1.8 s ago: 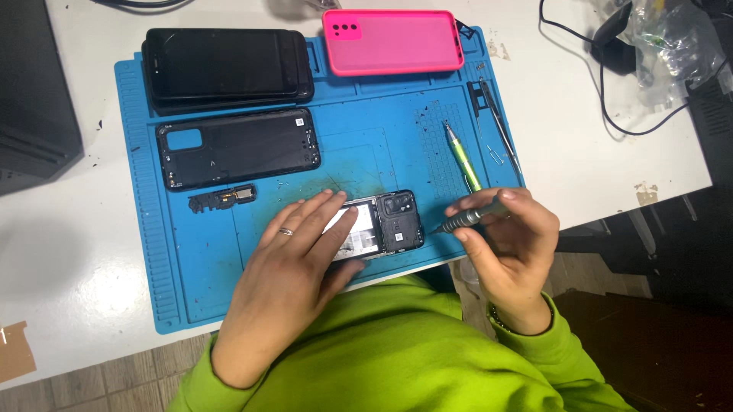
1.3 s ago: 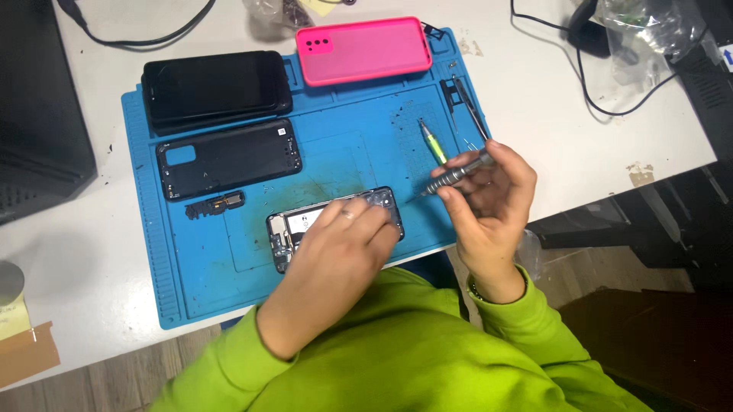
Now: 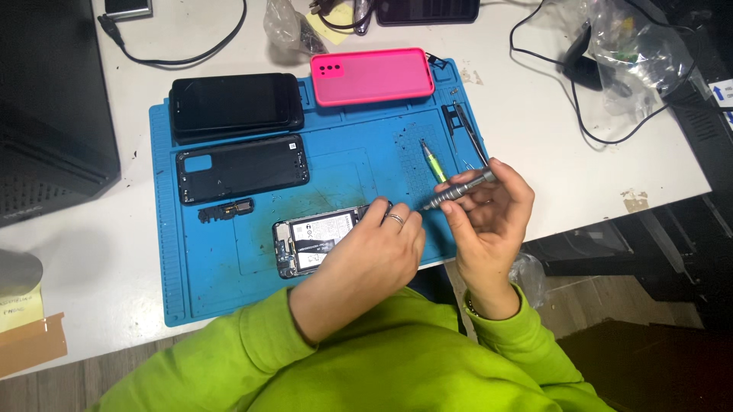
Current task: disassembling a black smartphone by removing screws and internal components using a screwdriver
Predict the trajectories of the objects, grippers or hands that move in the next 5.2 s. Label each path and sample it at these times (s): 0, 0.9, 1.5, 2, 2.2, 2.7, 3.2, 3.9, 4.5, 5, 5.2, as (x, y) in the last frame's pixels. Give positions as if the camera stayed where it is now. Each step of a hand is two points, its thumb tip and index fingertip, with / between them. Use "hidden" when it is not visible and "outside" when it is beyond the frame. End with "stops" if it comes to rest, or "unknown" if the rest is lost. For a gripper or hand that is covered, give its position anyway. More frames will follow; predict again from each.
silver precision screwdriver: (458, 190) (458, 190) (457, 189) (457, 190) (456, 189) (458, 189) (459, 188) (458, 189) (448, 189) (436, 195) (439, 194)
left hand: (409, 246)/(409, 231) (398, 234)/(399, 233) (397, 248)/(397, 231) (396, 248)/(397, 235) (391, 239)/(386, 238) (395, 244)/(397, 246) (404, 243)/(407, 237) (364, 177)/(355, 180) (333, 265)/(330, 216) (372, 254)/(367, 197) (372, 254)/(370, 190)
right hand: (446, 202)/(498, 162) (447, 200)/(500, 161) (446, 200)/(499, 160) (446, 199)/(500, 161) (447, 199)/(499, 160) (447, 200)/(501, 160) (446, 200)/(500, 160) (450, 198)/(503, 160) (439, 202)/(484, 162) (423, 208)/(463, 166) (426, 207)/(467, 166)

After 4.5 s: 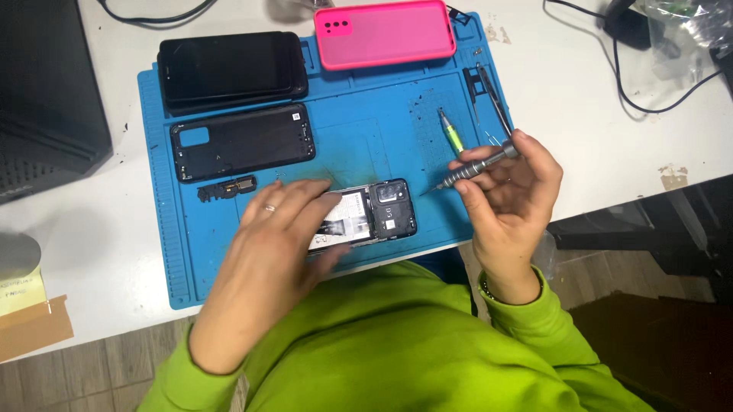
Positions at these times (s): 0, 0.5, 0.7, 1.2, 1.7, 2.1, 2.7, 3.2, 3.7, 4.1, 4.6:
silver precision screwdriver: (473, 168) (459, 175) (462, 173) (467, 172) (468, 175) (466, 174) (465, 174) (464, 175) (452, 183) (450, 185) (441, 189)
left hand: (344, 250)/(340, 198) (385, 238)/(380, 176) (386, 238)/(384, 169) (385, 236)/(383, 157) (386, 238)/(388, 160) (386, 238)/(391, 164) (384, 238)/(403, 165) (384, 239)/(406, 160) (384, 241)/(404, 155) (380, 237)/(407, 160) (381, 235)/(408, 159)
right hand: (461, 182)/(518, 138) (443, 189)/(492, 142) (446, 188)/(496, 142) (448, 186)/(501, 138) (449, 190)/(503, 142) (448, 188)/(500, 140) (446, 189)/(495, 140) (446, 190)/(497, 143) (437, 203)/(477, 145) (436, 204)/(473, 149) (431, 208)/(453, 161)

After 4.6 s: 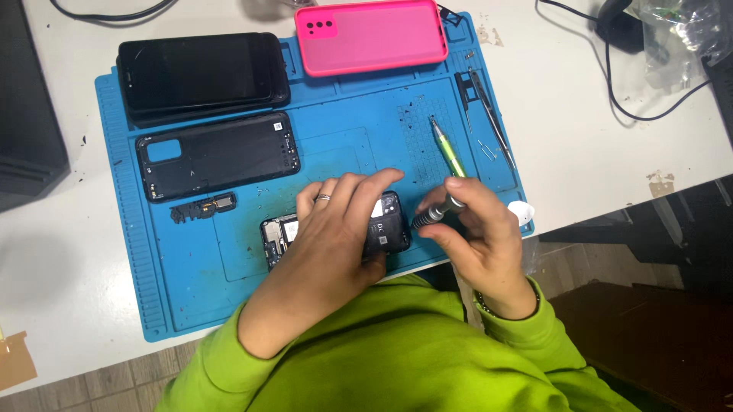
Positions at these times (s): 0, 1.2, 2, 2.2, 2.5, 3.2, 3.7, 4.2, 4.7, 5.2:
silver precision screwdriver: (438, 212) (436, 212) (438, 205) (436, 221) (434, 220) (440, 220) (437, 227) (433, 222) (435, 217) (430, 211)
left hand: (374, 258)/(401, 179) (380, 261)/(362, 203) (368, 267)/(359, 203) (368, 266)/(359, 203) (368, 265)/(358, 205) (370, 265)/(358, 206) (370, 264)/(359, 205) (370, 266)/(357, 207) (368, 265)/(358, 199) (369, 264)/(359, 198)
right hand: (426, 230)/(450, 183) (415, 236)/(453, 185) (414, 234)/(451, 175) (444, 227)/(445, 198) (436, 231)/(443, 195) (434, 236)/(448, 196) (417, 255)/(446, 208) (425, 240)/(445, 194) (419, 249)/(450, 185) (426, 235)/(444, 182)

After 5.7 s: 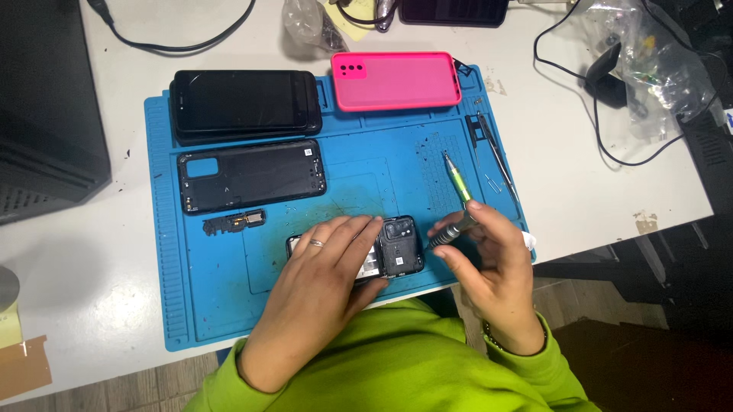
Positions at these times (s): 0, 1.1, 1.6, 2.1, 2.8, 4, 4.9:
silver precision screwdriver: (450, 231) (448, 235) (403, 303) (391, 310) (464, 234) (452, 232) (449, 232)
left hand: (385, 283)/(379, 220) (384, 282)/(378, 221) (386, 280)/(379, 223) (386, 281)/(379, 224) (385, 281)/(390, 239) (383, 280)/(379, 233) (378, 279)/(372, 238)
right hand: (440, 253)/(469, 206) (444, 254)/(466, 213) (397, 261)/(400, 242) (408, 303)/(395, 282) (451, 251)/(496, 212) (441, 253)/(485, 213) (440, 250)/(479, 214)

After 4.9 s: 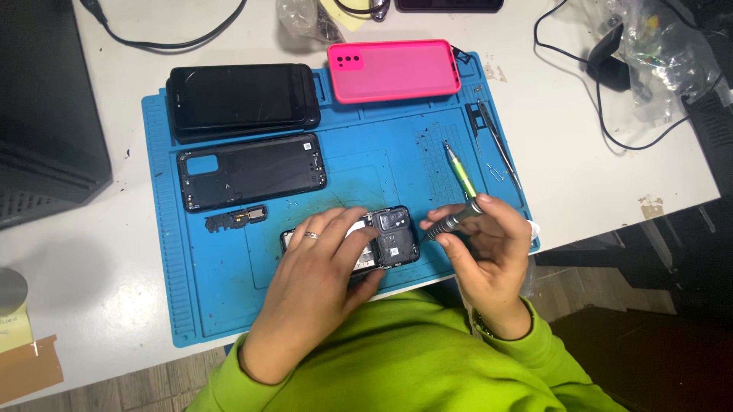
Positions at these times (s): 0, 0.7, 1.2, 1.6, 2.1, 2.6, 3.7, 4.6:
silver precision screwdriver: (451, 221) (451, 231) (452, 229) (450, 226) (449, 231) (446, 230) (439, 232) (440, 230)
right hand: (442, 239)/(481, 201) (445, 240)/(480, 205) (441, 241)/(476, 204) (440, 242)/(468, 205) (450, 239)/(468, 211) (422, 250)/(468, 207) (414, 256)/(455, 212) (444, 237)/(461, 208)

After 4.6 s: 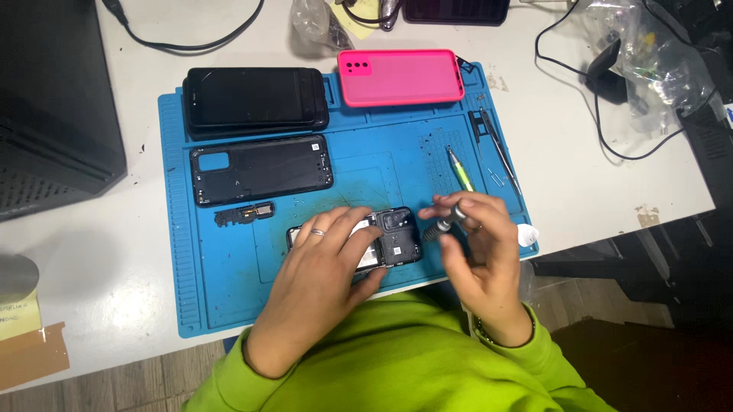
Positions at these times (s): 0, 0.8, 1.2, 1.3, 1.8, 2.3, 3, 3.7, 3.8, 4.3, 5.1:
silver precision screwdriver: (443, 223) (447, 223) (448, 223) (447, 223) (473, 218) (508, 163) (493, 169) stops
green precision screwdriver: (462, 174) (462, 174) (462, 174) (462, 174) (462, 174) (462, 174) (509, 186) (462, 224) (461, 224) (458, 225) (447, 226)
right hand: (446, 236)/(462, 207) (436, 239)/(470, 204) (438, 238)/(475, 205) (439, 240)/(473, 206) (461, 229)/(505, 200) (498, 187)/(511, 164) (507, 194)/(523, 187) (460, 226)/(471, 210) (460, 226)/(471, 210) (457, 231)/(467, 205) (436, 239)/(463, 210)

